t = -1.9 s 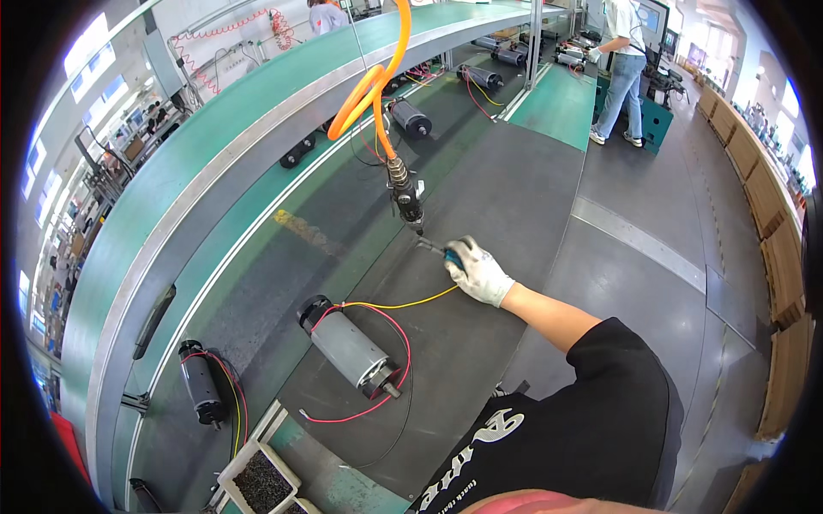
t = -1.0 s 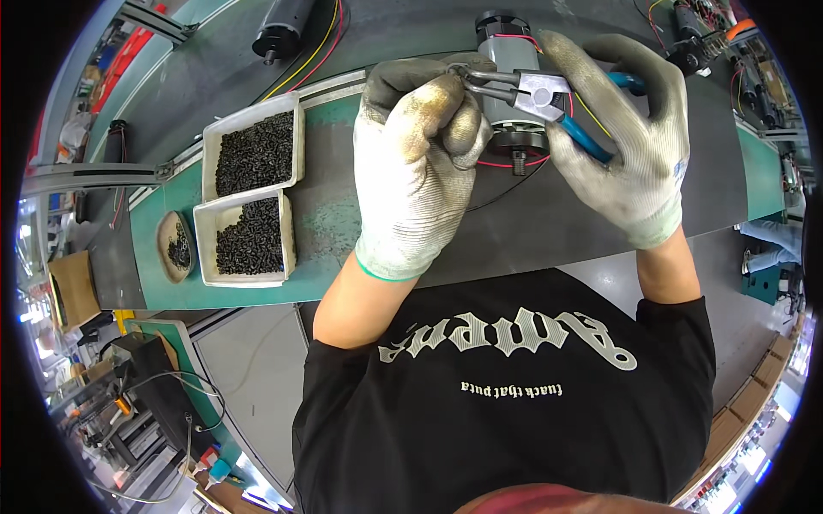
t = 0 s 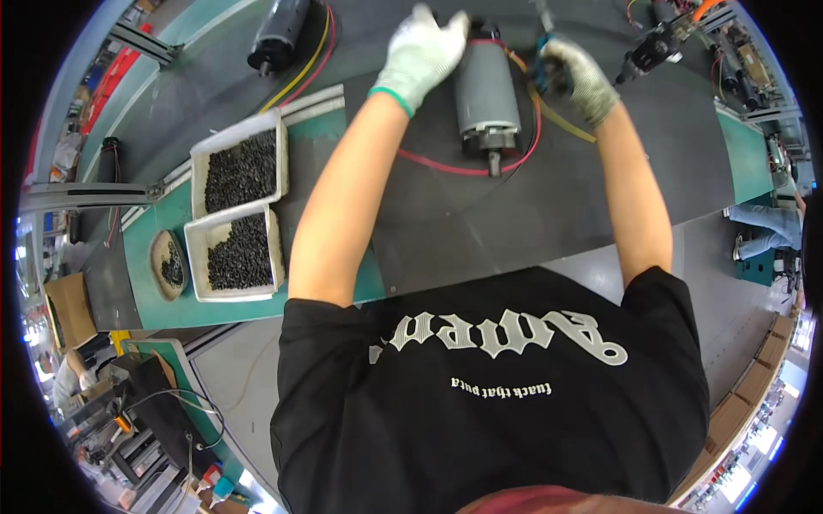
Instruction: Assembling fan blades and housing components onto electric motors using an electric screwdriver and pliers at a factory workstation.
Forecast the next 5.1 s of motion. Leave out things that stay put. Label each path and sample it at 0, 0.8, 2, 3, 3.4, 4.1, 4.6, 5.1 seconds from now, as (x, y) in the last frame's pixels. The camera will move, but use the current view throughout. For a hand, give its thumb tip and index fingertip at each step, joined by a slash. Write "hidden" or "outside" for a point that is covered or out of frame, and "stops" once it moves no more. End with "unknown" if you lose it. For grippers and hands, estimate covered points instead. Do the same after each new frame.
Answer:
blue-handled pliers: (545, 45) (609, 119) (601, 121) stops
power screwdriver with orange hose: (653, 49) (653, 49) (653, 49) (653, 49) (653, 49) (633, 44) (627, 112) (610, 203)
grey electric motor with wires: (486, 93) (529, 125) (527, 35) outside outside outside outside hidden
grey electric motor with wires: (278, 35) (278, 35) (278, 35) (328, 10) (438, 81) (435, 112) stops
left hand: (469, 14)/(429, 17) (553, 191)/(527, 64) (497, 167)/(472, 133) (358, 267)/(368, 255) (225, 223)/(212, 208) (204, 195)/(198, 176) (197, 210)/(187, 188) (430, 220)/(443, 188)
right hand: (543, 52)/(534, 56) (661, 141)/(620, 65) (512, 27)/(515, 34) (309, 53)/(333, 46) (437, 164)/(450, 161) (610, 52)/(607, 41) (593, 137)/(598, 73) (708, 197)/(683, 104)

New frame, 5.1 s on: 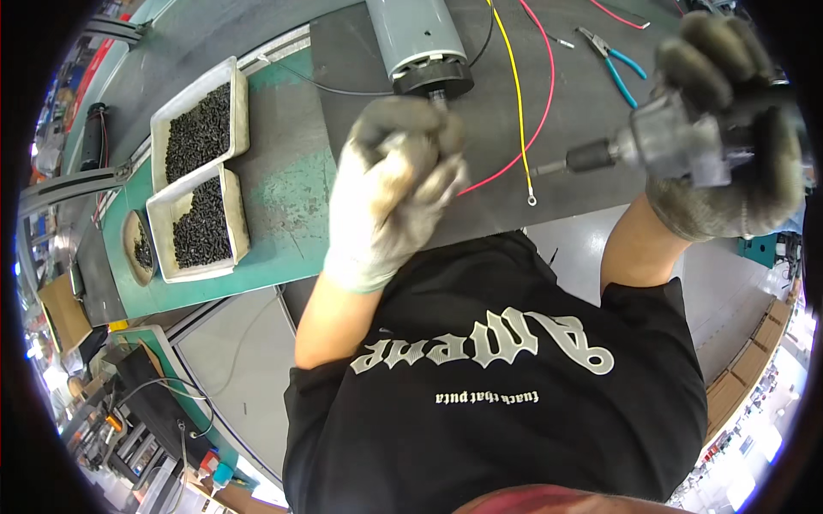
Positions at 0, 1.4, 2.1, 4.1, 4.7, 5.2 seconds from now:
power screwdriver with orange hose: (688, 139) (645, 110) (592, 63) (639, 93) (636, 111) (641, 125)
grey electric motor with wires: (418, 39) (418, 39) (427, 64) (405, 26) stops
left hand: (407, 158)/(428, 113) (475, 161)/(507, 143) (423, 111)/(447, 110) (172, 226)/(165, 221) (246, 240)/(224, 188) (440, 150)/(490, 135)

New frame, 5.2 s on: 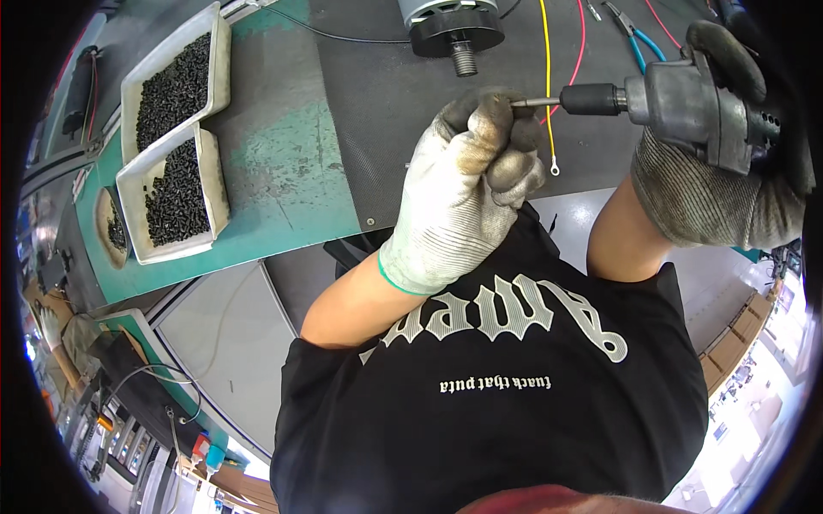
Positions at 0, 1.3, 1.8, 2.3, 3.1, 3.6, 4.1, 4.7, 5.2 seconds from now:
blue-handled pliers: (634, 35) (634, 35) (634, 35) (634, 35) (654, 36) (657, 40) (540, 57) (606, 32) (600, 21)
power screwdriver with orange hose: (707, 113) outside outside hidden hidden hidden hidden hidden hidden
left hand: (476, 101)/(531, 91) (450, 67)/(486, 78) (106, 231)/(104, 233) (99, 228)/(95, 228) (98, 218)/(98, 215) (98, 226)/(99, 224) (323, 73)/(333, 95) outside outside

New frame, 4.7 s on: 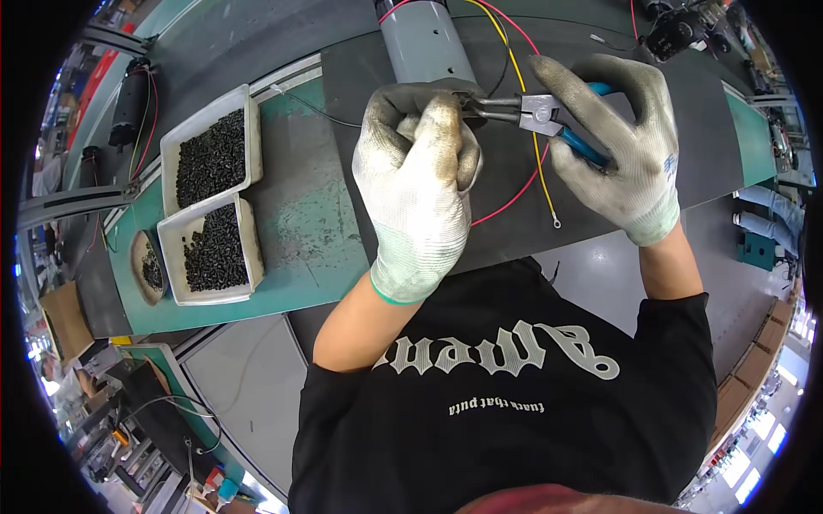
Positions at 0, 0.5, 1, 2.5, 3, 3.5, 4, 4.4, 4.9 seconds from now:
blue-handled pliers: (547, 114) (543, 103) (534, 102) (630, 115) (585, 53) stops
grey electric motor with wires: (426, 45) (426, 45) (426, 45) (513, 110) (519, 118) outside outside stops
grey electric motor with wires: (131, 103) (131, 103) (131, 103) (131, 103) (131, 103) (131, 103) (131, 103) (131, 103) (150, 103)
left hand: (443, 98)/(450, 102) (444, 93)/(442, 102) (440, 93)/(444, 104) (559, 190)/(550, 60) (555, 166)/outside (473, 140)/(445, 105) (476, 207)/(470, 164) (493, 210)/(488, 181) (400, 217)/(433, 199)
right hand: (581, 133)/(550, 68) (575, 121)/(538, 54) (569, 115)/(534, 61) (734, 149)/(669, 40) (512, 205)/(506, 95) outside (438, 55)/(440, 35) (124, 116)/(137, 118) (136, 151)/(148, 152)

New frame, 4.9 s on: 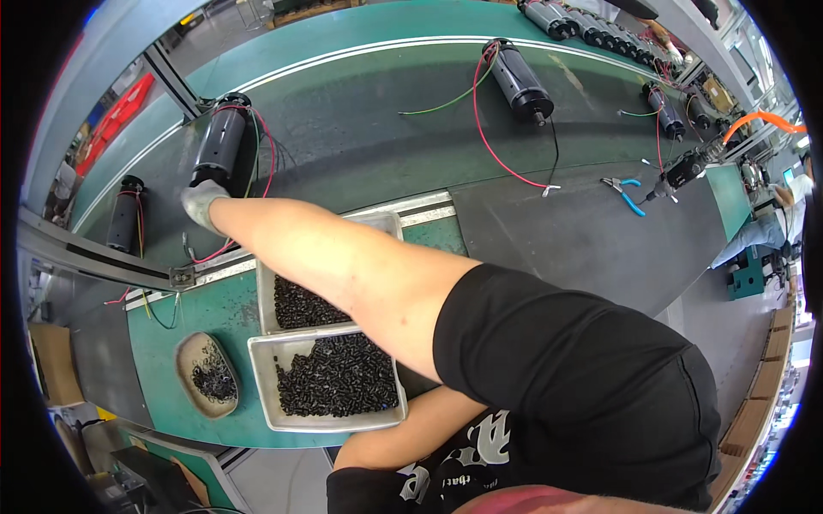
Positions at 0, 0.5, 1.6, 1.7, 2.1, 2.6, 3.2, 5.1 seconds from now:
power screwdriver with orange hose: (685, 171) (685, 171) (685, 171) (685, 171) (708, 194) (715, 286) (715, 280) (712, 239)
grey electric motor with wires: (221, 141) (405, 81) (585, 228) stops
left hand: (522, 338)/(536, 322) (584, 328)/(575, 312) (292, 222)/(279, 214) (294, 219)/(281, 210) (490, 323)/(466, 306) (618, 305)/(623, 286) (619, 312)/(617, 310) (694, 273)/(681, 259)
right hand: (187, 192)/(198, 199) (451, 109)/(466, 102) (716, 230)/(724, 217) (717, 200)/(719, 186) (701, 203)/(694, 175) (748, 280)/(745, 243) (750, 281)/(752, 253) (718, 173)/(719, 176)

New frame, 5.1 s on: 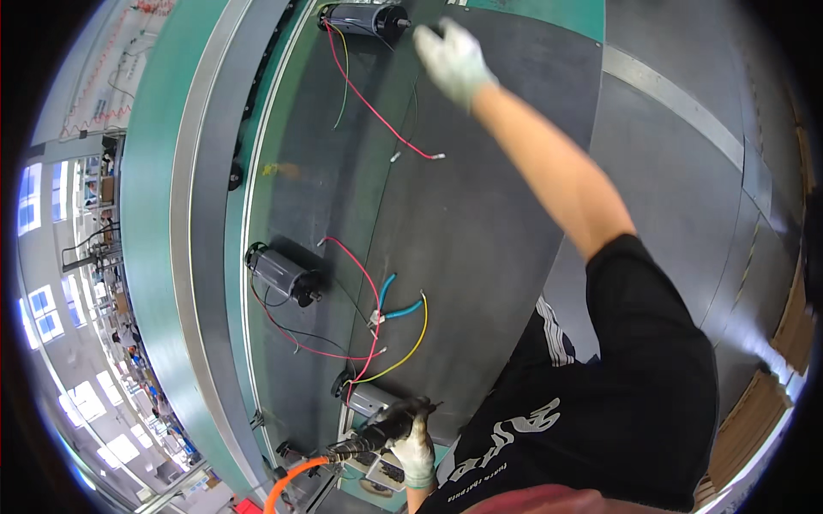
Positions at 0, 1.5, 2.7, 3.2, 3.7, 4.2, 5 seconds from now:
power screwdriver with orange hose: (383, 430) (374, 424) (398, 440) (407, 407) (448, 451) (408, 478) (397, 452)
grey electric motor with wires: (365, 19) (387, 80) (385, 59) hidden hidden hidden hidden
grey electric motor with wires: (366, 398) (366, 398) (366, 398) (366, 398) (366, 398) (388, 399) (398, 403)
left hand: (422, 412)/(410, 403) (400, 411)/(389, 399) (421, 415)/(410, 409) (436, 404)/(426, 397) (479, 442)/(472, 424) (412, 414)/(416, 407) (417, 412)/(420, 410)
right hand: (416, 52)/(425, 45) (386, 96)/(385, 45) (369, 43)/(353, 38) (430, 420)/(385, 388) (453, 436)/(431, 422) (387, 468)/(368, 464) (381, 444)/(364, 432)

